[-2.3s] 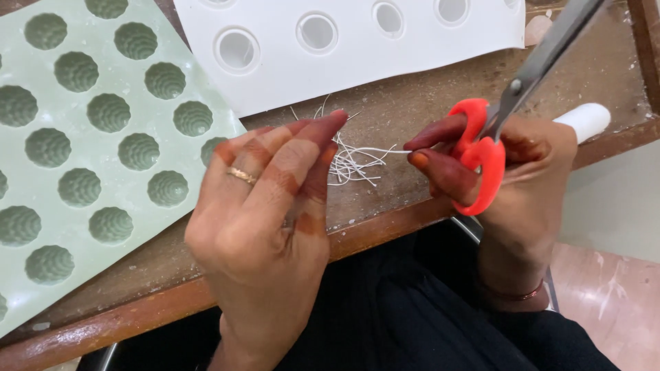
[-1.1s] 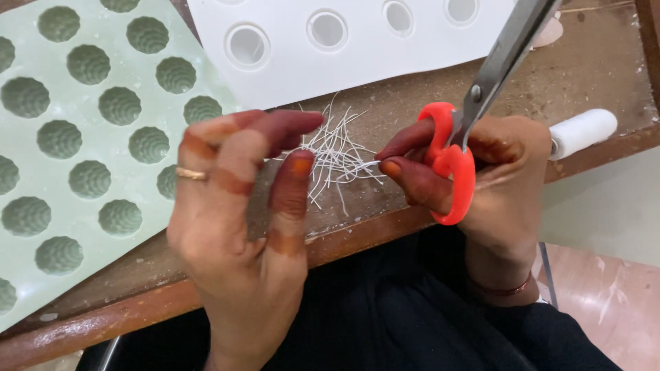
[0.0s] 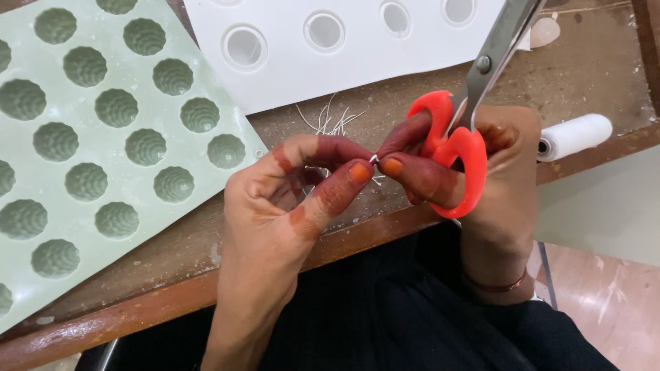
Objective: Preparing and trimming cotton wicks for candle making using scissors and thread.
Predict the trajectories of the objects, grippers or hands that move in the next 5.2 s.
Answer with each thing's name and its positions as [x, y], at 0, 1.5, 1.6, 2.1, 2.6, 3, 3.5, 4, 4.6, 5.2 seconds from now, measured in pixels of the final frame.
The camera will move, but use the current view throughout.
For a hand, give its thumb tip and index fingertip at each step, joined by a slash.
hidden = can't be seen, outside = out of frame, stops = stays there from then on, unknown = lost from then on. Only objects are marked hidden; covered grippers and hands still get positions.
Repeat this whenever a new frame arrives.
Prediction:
orange-handled scissors: [474, 91] [481, 79] [485, 73] [480, 79] [475, 68] [493, 80] [488, 77] [475, 82] [450, 84] [487, 78]
white cotton wick strand: [373, 159] [381, 149] [383, 147] [377, 160] [365, 147] [381, 165] [354, 156] [370, 164] [373, 165] [372, 157]
left hand: [363, 176]/[362, 157] [372, 162]/[367, 143] [373, 163]/[365, 139] [380, 174]/[388, 150] [353, 152]/[359, 125] [403, 193]/[403, 184] [269, 143]/[260, 108] [259, 159]/[253, 131] [363, 173]/[346, 152] [362, 148]/[359, 134]
right hand: [388, 166]/[401, 158] [393, 154]/[404, 142] [396, 148]/[403, 136] [394, 163]/[399, 151] [398, 157]/[403, 144] [412, 160]/[424, 153] [417, 163]/[423, 160] [401, 166]/[409, 157] [391, 168]/[402, 164] [430, 141]/[427, 136]

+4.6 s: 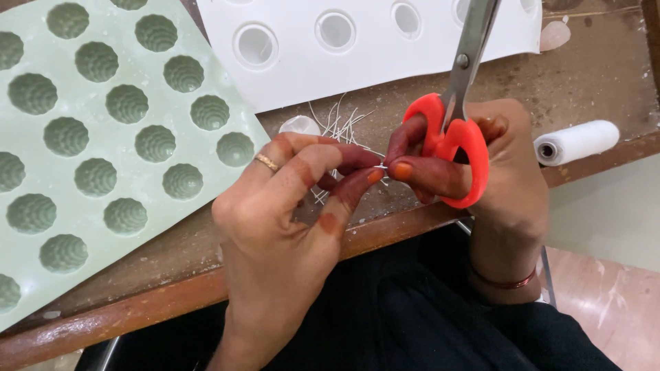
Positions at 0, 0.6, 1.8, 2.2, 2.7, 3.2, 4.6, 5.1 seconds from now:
orange-handled scissors: [459, 88] [497, 82] [473, 242] [449, 228] [427, 231] [436, 237] [465, 131] [478, 113]
white wax ball: [300, 132] [300, 132] [300, 132] [300, 132] [300, 132] [300, 132] [255, 140] [321, 165]
white cotton wick strand: [381, 167] [381, 160] [386, 157] [386, 155] [382, 153] [381, 151] hidden hidden
left hand: [371, 175]/[354, 153] [370, 150]/[367, 136] [382, 169]/[361, 140] [380, 169]/[374, 142] [376, 164]/[373, 140] [375, 163]/[372, 139] [263, 161]/[248, 119] [314, 188]/[333, 152]
right hand: [398, 170]/[409, 167] [438, 144]/[434, 139] [527, 255]/[492, 310] [525, 284]/[451, 309] [436, 289]/[454, 297] [490, 316]/[415, 307] [493, 154]/[519, 115] [549, 110]/[531, 77]

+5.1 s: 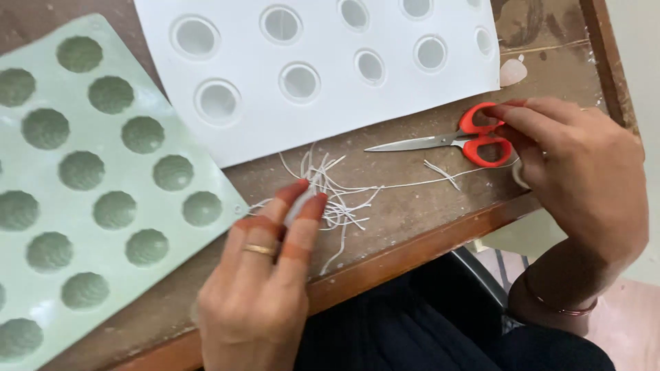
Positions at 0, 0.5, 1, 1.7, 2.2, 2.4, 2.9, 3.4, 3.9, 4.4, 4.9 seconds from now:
orange-handled scissors: [454, 139] [432, 134] stops
white wax ball: [302, 205] [293, 215] [278, 238] [268, 244] [260, 249] [260, 249] [260, 249] hidden hidden hidden hidden
long metal needle: hidden hidden [371, 179] [364, 201] hidden hidden hidden [267, 203] [271, 212] [271, 204] [271, 196]
short white cotton wick: hidden hidden hidden hidden hidden hidden hidden [304, 187] [314, 213] [320, 201] [326, 189]
left hand: [296, 229]/[313, 193] [281, 257]/[295, 214] [304, 218]/[304, 201] [322, 207]/[316, 199] [155, 232]/[159, 205] [165, 241]/[169, 221] [251, 238]/[251, 211] [278, 223]/[252, 199] [306, 218]/[270, 206] [296, 208]/[272, 208] [272, 203]/[289, 196]
right hand: [520, 133]/[501, 103] [375, 164]/[364, 145] [411, 182]/[413, 163] [409, 179]/[435, 173] [330, 212]/[327, 188] [288, 268]/[264, 229] [307, 179]/[326, 150] [322, 194]/[323, 175] [314, 222]/[328, 201] [347, 202]/[353, 156] [339, 201]/[348, 179]

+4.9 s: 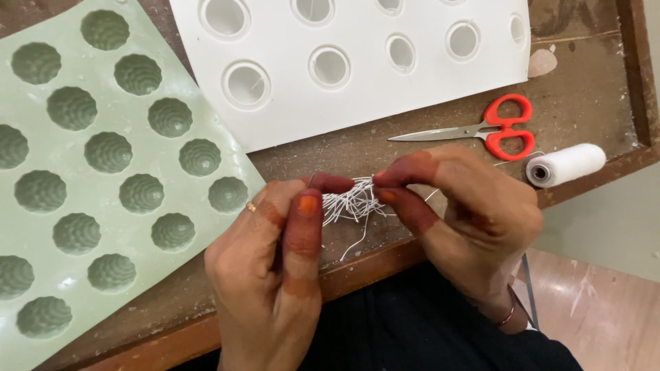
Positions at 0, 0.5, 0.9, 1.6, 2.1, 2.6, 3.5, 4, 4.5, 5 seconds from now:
long metal needle: [312, 182] [297, 199] [283, 213] [318, 235] [376, 203] [386, 202] [388, 201] [390, 203] [389, 207] [379, 204]
short white cotton wick: [363, 179] [383, 187] [389, 178] [388, 181] [389, 188] [391, 196] [395, 195] [397, 197] [396, 200] [388, 201]
left hand: [315, 190]/[330, 184] [346, 209]/[343, 194] [324, 212]/[282, 173] [302, 202]/[296, 175] [365, 221]/[364, 194] [372, 224]/[370, 198] [376, 225]/[376, 196] [378, 227]/[377, 201] [376, 222]/[371, 202] [366, 219]/[364, 206]
right hand: [374, 192]/[388, 170] [390, 186]/[396, 146] [400, 190]/[405, 173] [397, 193]/[400, 178] [411, 193]/[410, 186] [396, 194]/[400, 182] [393, 198]/[405, 191] [396, 196]/[409, 192] [395, 199]/[405, 190] [397, 209]/[396, 192]

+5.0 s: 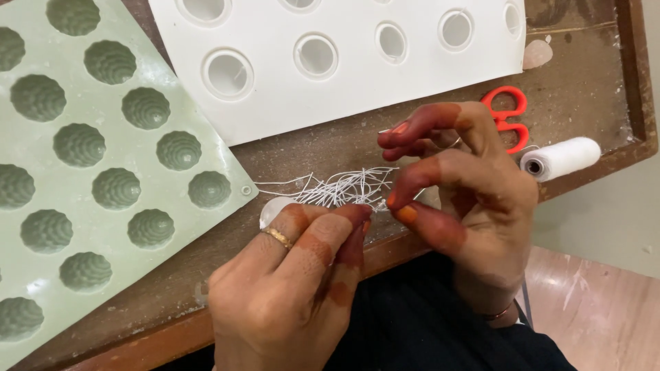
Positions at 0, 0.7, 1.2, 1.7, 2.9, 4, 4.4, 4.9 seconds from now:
short white cotton wick: [383, 206] [371, 207] [381, 207] [374, 206] [394, 200] [393, 202] [395, 196] [400, 201]
left hand: [359, 224]/[357, 213] [359, 222]/[353, 213] [356, 221]/[350, 215] [360, 222]/[350, 215] [346, 222]/[351, 204] [349, 231]/[362, 205] [351, 220]/[348, 206] [345, 217]/[349, 199]
right hand: [392, 214]/[391, 197] [370, 220]/[383, 190] [398, 212]/[405, 199] [376, 225]/[391, 186] [408, 228]/[416, 169] [415, 179]/[426, 180] [425, 185]/[437, 188] [424, 209]/[438, 195]

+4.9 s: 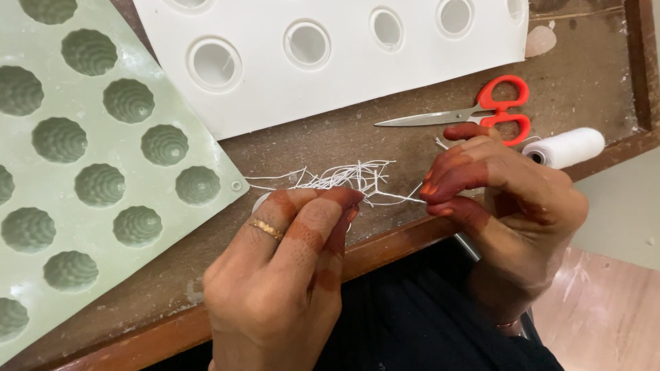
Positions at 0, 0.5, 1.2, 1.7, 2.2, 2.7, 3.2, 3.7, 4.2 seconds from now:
green silicone mold: [52, 181] [52, 181] [52, 181] [52, 181] [52, 181] outside outside [11, 205] [19, 205]
long metal needle: hidden [374, 195] [383, 203] [384, 204] [389, 217] [405, 164] [381, 189] [310, 219] [316, 227]
short white cotton wick: [398, 197] [391, 195] [388, 203] [391, 204] [404, 203] [415, 202] [407, 206] [369, 215] [371, 222]
left hand: [342, 213]/[345, 195] [341, 212]/[358, 189] [355, 214]/[361, 194] [355, 219]/[364, 198] [366, 237]/[371, 207] [184, 234]/[186, 179] [195, 231]/[158, 201] [208, 243]/[192, 209] [212, 240]/[189, 205]
right hand: [423, 205]/[437, 191] [429, 197]/[413, 180] [380, 197]/[399, 183] [399, 212]/[406, 186] [403, 232]/[411, 219] [460, 168]/[466, 146] [435, 179]/[446, 174] [378, 214]/[395, 196] [386, 215]/[401, 207]

